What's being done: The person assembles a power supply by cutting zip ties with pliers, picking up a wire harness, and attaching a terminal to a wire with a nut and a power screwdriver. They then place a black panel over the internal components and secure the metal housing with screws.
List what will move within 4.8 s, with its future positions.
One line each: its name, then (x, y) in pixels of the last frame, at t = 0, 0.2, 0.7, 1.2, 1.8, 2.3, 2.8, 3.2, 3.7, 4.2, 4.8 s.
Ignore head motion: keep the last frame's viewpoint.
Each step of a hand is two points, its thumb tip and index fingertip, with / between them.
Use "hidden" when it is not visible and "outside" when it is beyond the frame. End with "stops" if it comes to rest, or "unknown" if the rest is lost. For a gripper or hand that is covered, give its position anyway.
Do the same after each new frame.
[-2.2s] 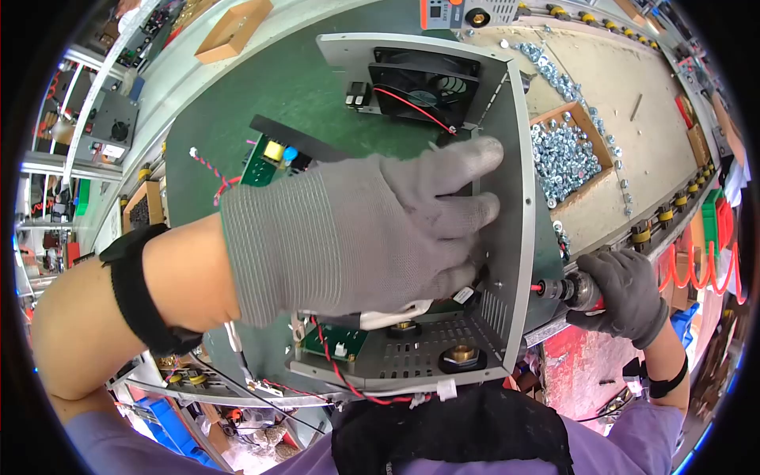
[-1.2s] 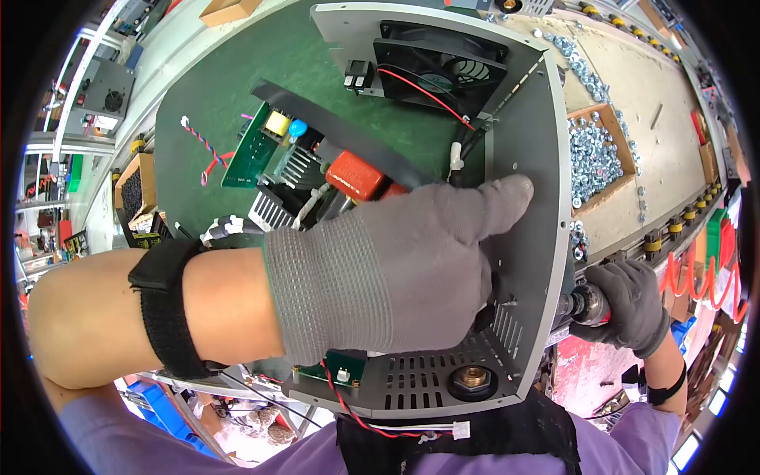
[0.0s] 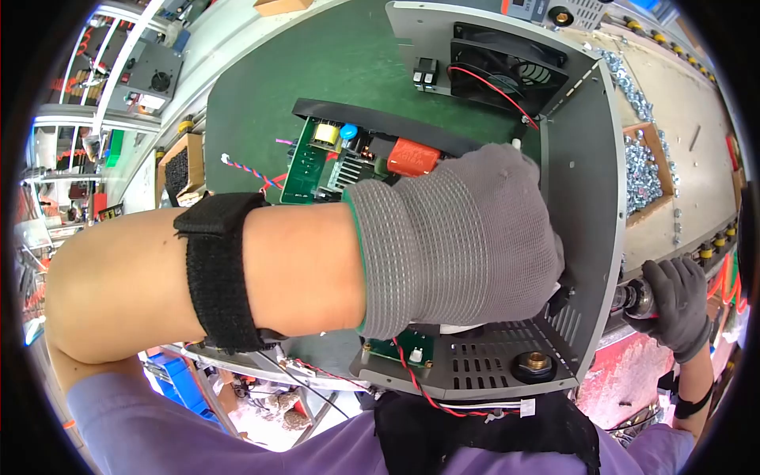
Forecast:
red power screwdriver: (635, 298) (632, 300) (627, 311) (621, 320) (625, 319) (624, 314) (629, 310) (605, 366) (476, 424) (488, 441) (621, 335)
circuit board assembly: (380, 172) (360, 128) (394, 146) (401, 142) (402, 147) (395, 171) (407, 194) (416, 214) (416, 214) (416, 214) (452, 249)
black panel: (392, 123) (384, 96) (403, 106) (423, 99) (418, 116) (389, 152) (392, 141) (395, 131) (395, 131) (395, 131) (414, 158)
small silver screw: hidden hidden hidden hidden hidden hidden hidden hidden (395, 405) (479, 358) (579, 274)
left hand: (488, 259)/(493, 250) (464, 226)/(479, 222) (494, 248)/(498, 227) (496, 253)/(494, 238) (507, 270)/(502, 257) (512, 275)/(509, 263) (455, 257)/(455, 242) (317, 339)/(314, 328) (391, 399)/(387, 402) (407, 442)/(423, 446) (513, 344)/(571, 267)
right hand: (632, 309)/(651, 263) (630, 310)/(648, 263) (615, 330)/(634, 278) (604, 346)/(627, 295) (611, 340)/(634, 288) (621, 325)/(641, 282) (608, 348)/(654, 277) (585, 398)/(634, 336) (468, 446)/(490, 407) (486, 458)/(504, 421) (604, 386)/(629, 318)

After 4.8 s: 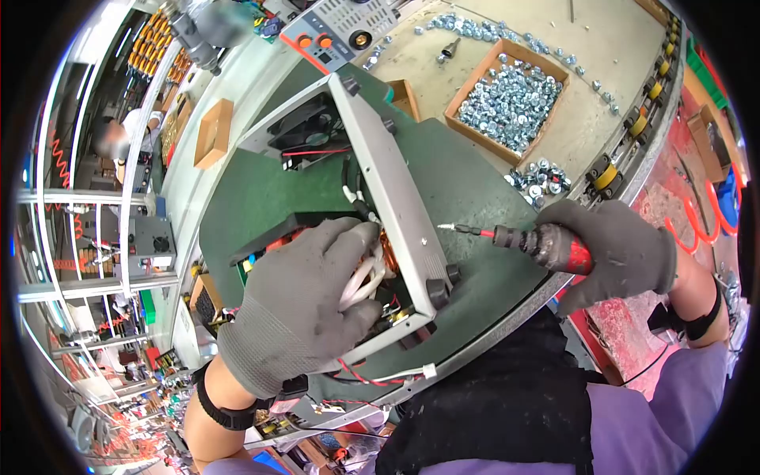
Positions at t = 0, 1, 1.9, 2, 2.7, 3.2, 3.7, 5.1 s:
red power screwdriver: (549, 246) (520, 216) (496, 211) (494, 209) hidden hidden hidden (560, 196)
circuit board assembly: (356, 267) (272, 274) (278, 271) (279, 271) (324, 276) stops
black panel: (291, 228) (269, 261) (282, 252) (284, 251) (272, 241) stops
small silver screw: (445, 226) (443, 219) (426, 223) (425, 225) hidden hidden hidden hidden
left hand: (368, 308)/(370, 234) (387, 273)/(403, 249) unknown
right hand: (568, 306)/(548, 224) (556, 246)/(527, 192) (519, 206)/(507, 176) (518, 205)/(506, 177) (550, 267)/(528, 223) (581, 180)/(568, 175) (549, 276)/(527, 237) (555, 244)/(544, 177)

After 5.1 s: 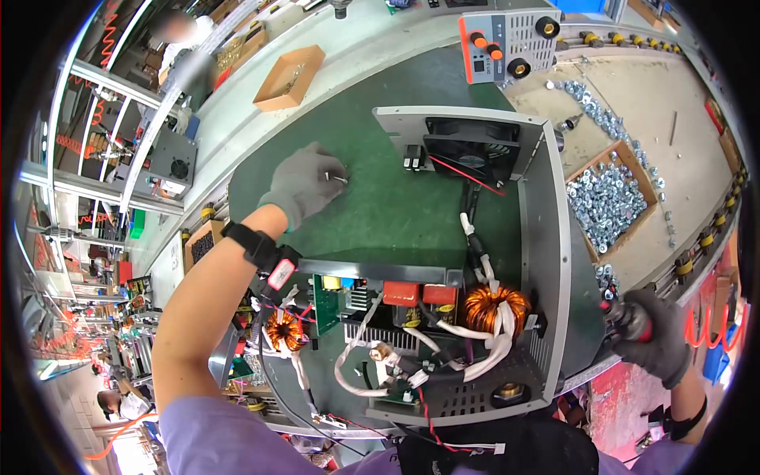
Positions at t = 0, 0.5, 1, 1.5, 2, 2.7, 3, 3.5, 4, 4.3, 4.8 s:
red power screwdriver: (629, 321) (597, 231) (571, 202) (575, 218) (581, 349) (507, 419) (471, 436) (479, 430) (618, 400) (659, 319) (650, 302)
gray metal housing with fan: (540, 261) (540, 261) (540, 261) (540, 261) (540, 261) (540, 261) (556, 285) (563, 296) (569, 304) (578, 313) (578, 313)
circuit board assembly: (410, 323) (410, 323) (410, 323) (410, 323) (410, 323) (453, 353) (441, 313) (442, 323) (469, 325) (459, 336) (459, 336)
black panel: (380, 272) (380, 272) (380, 272) (380, 272) (380, 268) (459, 273) (490, 212) (485, 225) (538, 244) (552, 240) (538, 237)
small silver screw: hidden (330, 165) (431, 117) (442, 142) (395, 273) (332, 429) (317, 465) (322, 455) hidden hidden hidden
left hand: (333, 184)/(338, 176) (329, 168)/(325, 165) (410, 111)/(421, 97) (429, 144)/(428, 126) (334, 226)/(331, 243) (334, 198)/(362, 183) (405, 166)/(418, 168) (417, 134)/(385, 171) (488, 136)/(458, 149) (493, 125)/(481, 147) (490, 127)/(479, 151)
right hand: (609, 355)/(625, 300) (586, 295)/(598, 205) (566, 258)/(582, 174) (570, 276)/(583, 190) (576, 412)/(569, 303) (516, 459)/(504, 399) (483, 472)/(466, 409) (484, 468)/(470, 407) (605, 453)/(606, 385) (633, 375)/(658, 307) (627, 338)/(660, 284)

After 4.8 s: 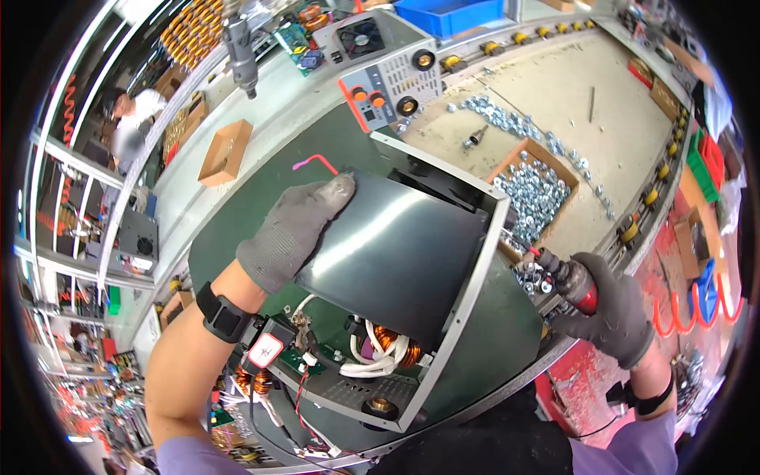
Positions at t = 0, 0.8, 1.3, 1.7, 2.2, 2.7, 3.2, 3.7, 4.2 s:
red power screwdriver: (571, 281) (577, 282) (583, 288) (575, 290) (570, 285) (573, 281) (572, 285) (571, 285) (560, 306)
black panel: (394, 259) (383, 253) (383, 262) (393, 273) (398, 275) (399, 285) (393, 283) (392, 287) (389, 289)
small silver screw: hidden (543, 243) (552, 254) (542, 243) (531, 244) (527, 246) (522, 249) (522, 252) hidden
left hand: (348, 180)/(358, 197) (351, 191)/(354, 212) (359, 210)/(345, 228) (362, 214)/(351, 216) (353, 217)/(353, 233) (352, 206)/(360, 244) (347, 212)/(356, 231) (351, 216)/(351, 242) (346, 216)/(343, 255)
right hand: (557, 323)/(577, 262) (559, 324)/(572, 263) (566, 325)/(579, 264) (559, 327)/(571, 272) (557, 321)/(567, 265) (562, 322)/(570, 259) (559, 323)/(568, 261) (557, 323)/(567, 263) (544, 357)/(551, 298)

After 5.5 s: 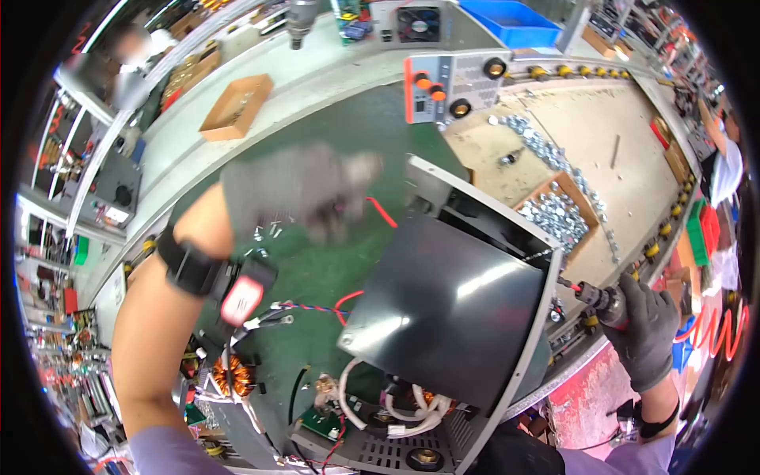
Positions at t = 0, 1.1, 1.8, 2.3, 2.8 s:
red power screwdriver: (608, 305) (574, 403) (579, 403) (554, 419) (558, 418)
black panel: (442, 311) (442, 311) (442, 311) (439, 304) (480, 324)
small silver screw: hidden (490, 372) (544, 383) (498, 405) (497, 399)
left hand: (380, 171)/(354, 204) (470, 369)/(484, 365) (520, 386)/(547, 372) (463, 265)/(443, 258) (478, 418)/(512, 314)
right hand: (609, 323)/(627, 276) (548, 440)/(595, 370) (561, 438)/(597, 378) (551, 455)/(562, 400) (555, 451)/(564, 399)

